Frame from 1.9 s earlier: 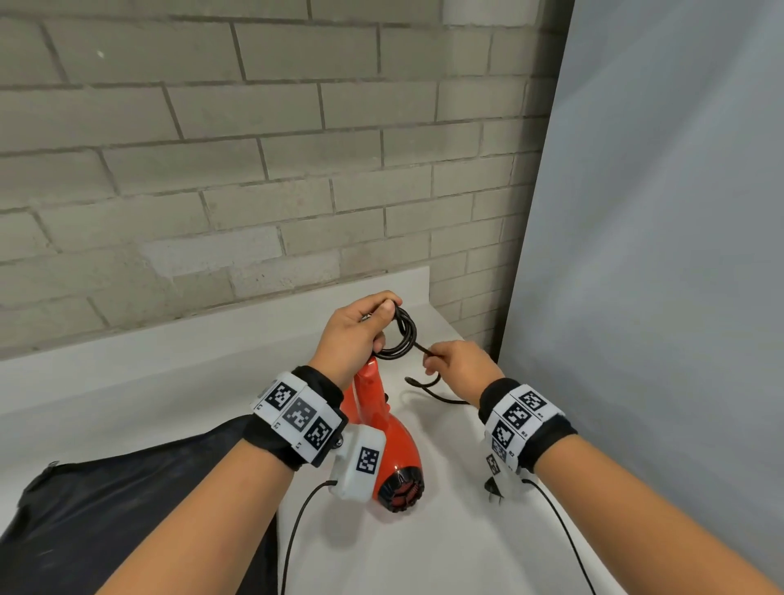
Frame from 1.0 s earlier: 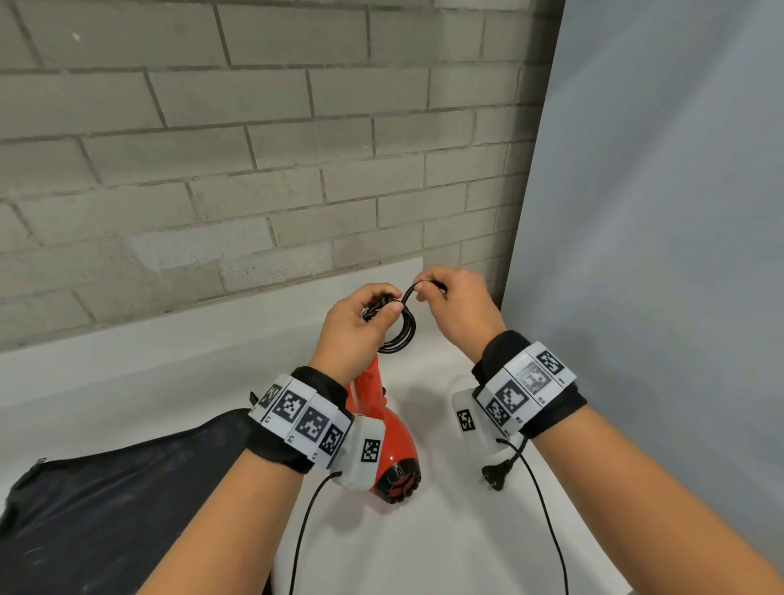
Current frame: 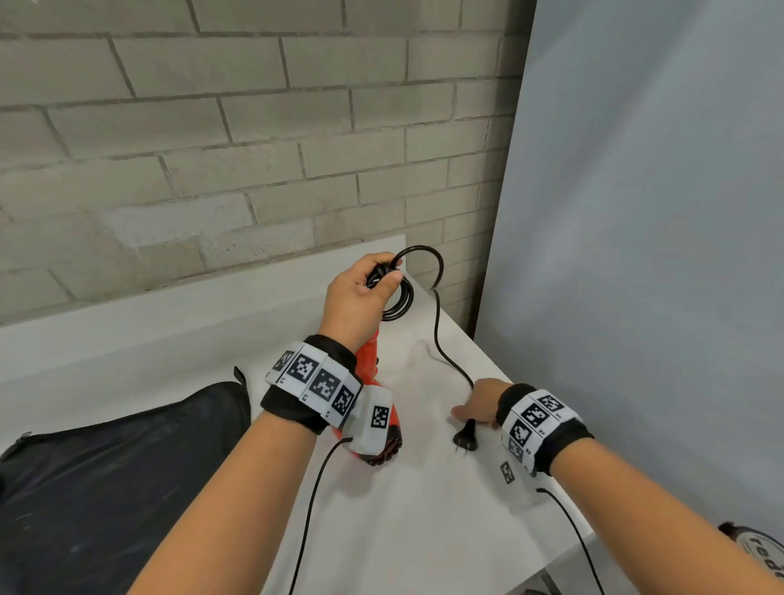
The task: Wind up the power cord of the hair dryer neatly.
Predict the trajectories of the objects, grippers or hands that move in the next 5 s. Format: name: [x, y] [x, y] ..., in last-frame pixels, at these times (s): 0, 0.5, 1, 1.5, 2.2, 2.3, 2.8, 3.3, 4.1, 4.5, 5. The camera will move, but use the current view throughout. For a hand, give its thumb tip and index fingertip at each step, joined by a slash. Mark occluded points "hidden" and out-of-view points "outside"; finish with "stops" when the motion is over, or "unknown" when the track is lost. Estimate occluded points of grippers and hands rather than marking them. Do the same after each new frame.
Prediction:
red hair dryer: [366, 406] [380, 404] [380, 400] [366, 397] [365, 395] [365, 393] [365, 394] [358, 391] [358, 398] [357, 404] [362, 403]
black power cord: [402, 294] [414, 292] [426, 279] [414, 278] [410, 284] [410, 283] [406, 286] [390, 291] [395, 294] [399, 299] [404, 290]
left hand: [395, 271]/[399, 257] [409, 267]/[413, 256] [400, 257]/[404, 254] [384, 254]/[394, 249] [393, 258]/[405, 255] [387, 254]/[400, 257] [391, 254]/[397, 233] [374, 250]/[393, 256] [393, 266]/[403, 258] [404, 271]/[408, 272] [398, 267]/[406, 263]
right hand: [453, 410]/[475, 404] [473, 393]/[476, 396] [442, 288]/[457, 282] [405, 287]/[427, 299] [387, 278]/[390, 275] [390, 294]/[391, 296] [417, 342]/[406, 317] [413, 367]/[412, 371] [402, 297]/[388, 296] [416, 255]/[414, 259] [451, 285]/[453, 265]

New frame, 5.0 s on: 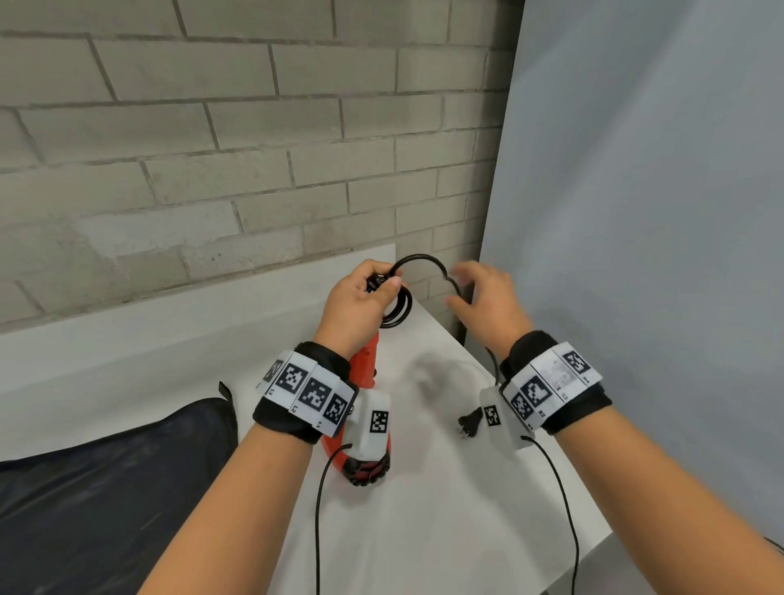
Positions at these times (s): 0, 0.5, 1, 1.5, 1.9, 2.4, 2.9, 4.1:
black power cord: [401, 298] [403, 295] [401, 283] [406, 285] [415, 290] [387, 300] [401, 311] [398, 312]
left hand: [396, 274]/[403, 270] [395, 269]/[402, 265] [384, 266]/[394, 261] [386, 270]/[399, 271] [403, 273]/[416, 278] [364, 261]/[381, 244] [386, 271]/[400, 262] [409, 296]/[419, 280]
right hand: [448, 292]/[449, 273] [449, 391]/[479, 408] [447, 302]/[455, 295] [381, 307]/[399, 308] [390, 297]/[396, 276] [459, 388]/[460, 385] [385, 321]/[377, 326] [417, 263]/[405, 275]

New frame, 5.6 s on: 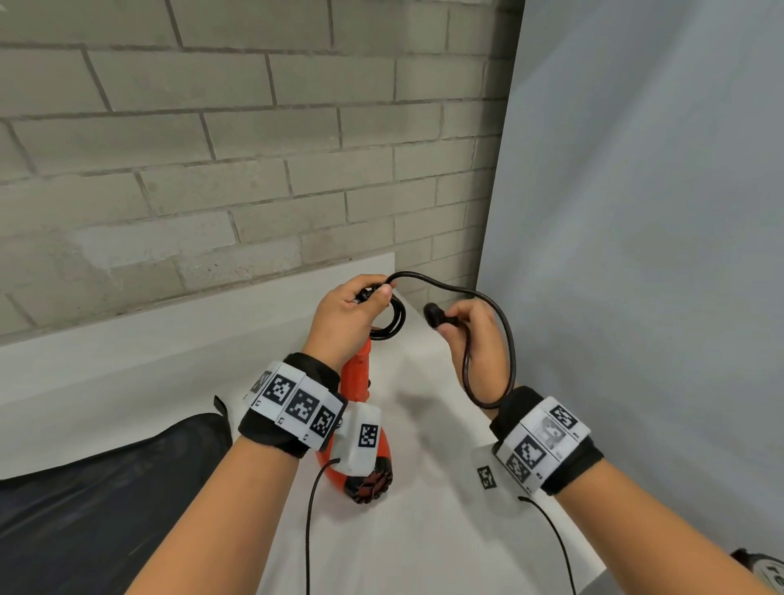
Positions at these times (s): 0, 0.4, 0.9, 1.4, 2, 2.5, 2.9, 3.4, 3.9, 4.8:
black power cord: [401, 312] [403, 314] [409, 316] [413, 316] [403, 326] [399, 336] [396, 329] [399, 327] [395, 321] [390, 305]
left hand: [386, 282]/[395, 278] [382, 279]/[395, 282] [392, 286]/[405, 287] [394, 289]/[411, 289] [391, 292]/[408, 285] [391, 294]/[408, 301] [406, 303]/[413, 302] [405, 310]/[409, 291] [390, 298]/[400, 289] [370, 283]/[381, 277]
right hand: [444, 322]/[441, 314] [389, 323]/[399, 318] [389, 312]/[402, 299] [431, 351]/[438, 373] [383, 345]/[374, 333] [426, 366]/[424, 365] [395, 348]/[379, 344] [425, 282]/[421, 295] [417, 409]/[410, 398] [448, 320]/[446, 320]

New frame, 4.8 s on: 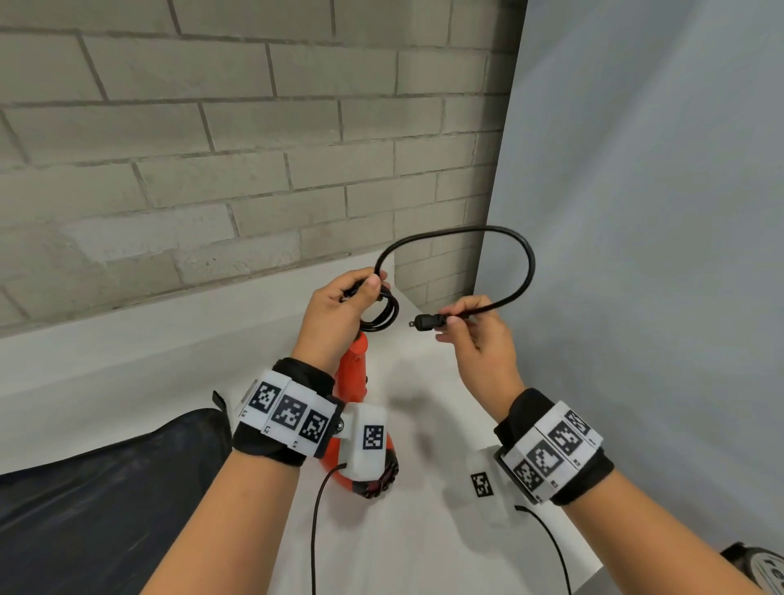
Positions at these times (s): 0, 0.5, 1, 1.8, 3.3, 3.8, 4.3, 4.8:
black power cord: [394, 299] [381, 283] [385, 290] [382, 289] [405, 322] [392, 305] [398, 296] [404, 303]
left hand: [374, 277]/[385, 271] [353, 248]/[370, 247] [360, 256]/[378, 259] [350, 254]/[380, 256] [417, 305]/[432, 293] [382, 273]/[395, 275] [376, 268]/[391, 264] [393, 276]/[408, 274]
right hand: [452, 315]/[450, 315] [399, 293]/[403, 285] [386, 305]/[387, 310] [433, 342]/[427, 353] [441, 243]/[429, 254] [456, 375]/[455, 381] [427, 304]/[436, 297] [399, 303]/[416, 313]

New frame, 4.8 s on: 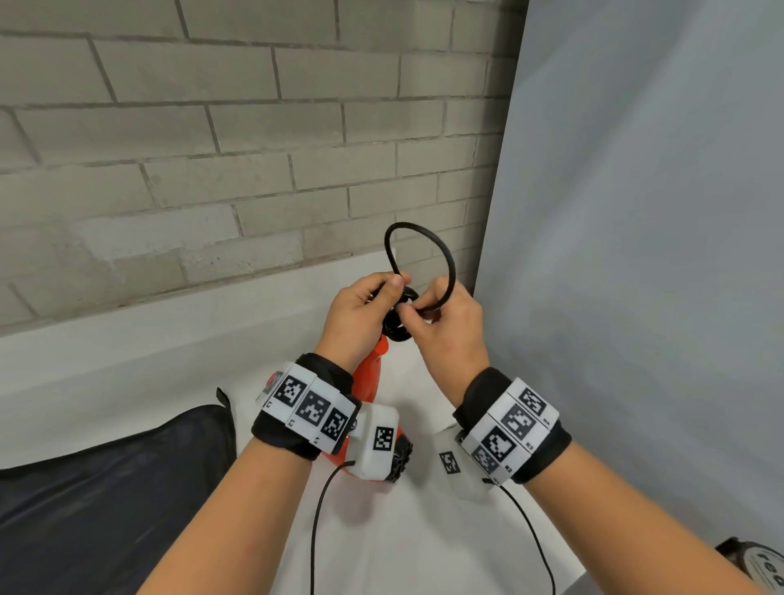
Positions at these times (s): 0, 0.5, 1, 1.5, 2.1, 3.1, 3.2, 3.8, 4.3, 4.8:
black power cord: [405, 301] [398, 294] [402, 317] [412, 316] [400, 304] [423, 308] [423, 306] [403, 315] [405, 319] [396, 307]
left hand: [395, 275]/[410, 272] [381, 268]/[400, 271] [402, 278]/[417, 281] [428, 303]/[433, 276] [394, 274]/[405, 266] [424, 286]/[440, 284] [423, 286]/[440, 283] [419, 296]/[424, 286] [421, 300]/[431, 286] [399, 281]/[405, 278]
right hand: [400, 301]/[417, 311] [400, 312]/[397, 297] [418, 343]/[406, 351] [453, 256]/[443, 275] [469, 345]/[463, 347] [419, 308]/[428, 304] [417, 310]/[421, 291] [423, 334]/[409, 334] [454, 257]/[444, 261] [456, 335]/[443, 333]

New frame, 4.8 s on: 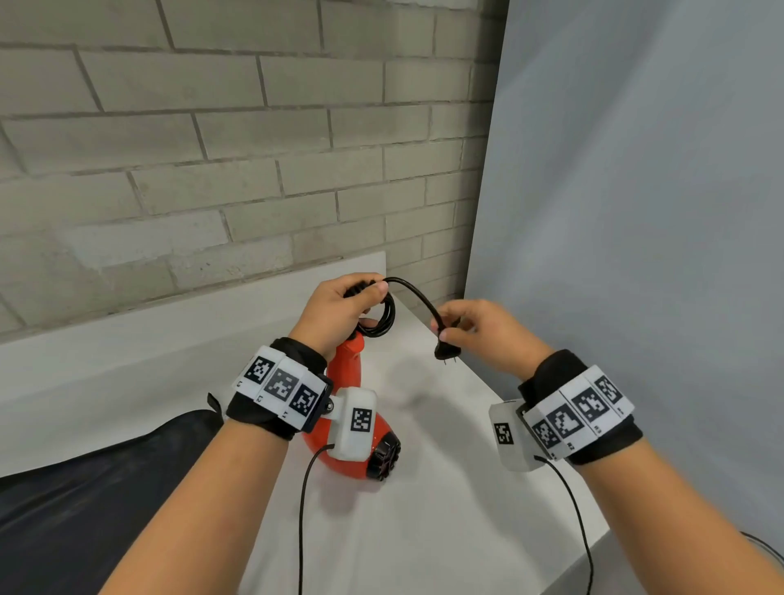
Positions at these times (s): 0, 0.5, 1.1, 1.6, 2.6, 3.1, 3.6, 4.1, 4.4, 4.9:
black power cord: [381, 308] [387, 306] [392, 306] [390, 314] [395, 315] [383, 303] [385, 309] [397, 301] [392, 300] [400, 299]
left hand: [384, 282]/[389, 278] [389, 274]/[400, 275] [397, 278]/[410, 281] [390, 278]/[407, 282] [417, 309]/[413, 291] [397, 290]/[401, 271] [385, 275]/[400, 274] [399, 292]/[406, 275] [398, 300]/[402, 268] [401, 309]/[411, 271]
right hand: [441, 334]/[428, 333] [395, 306]/[410, 304] [387, 306]/[405, 316] [382, 324]/[380, 319] [429, 283]/[430, 283] [435, 286]/[412, 265] [378, 328]/[389, 271] [394, 309]/[413, 265] [400, 305]/[412, 275] [406, 292]/[418, 257]

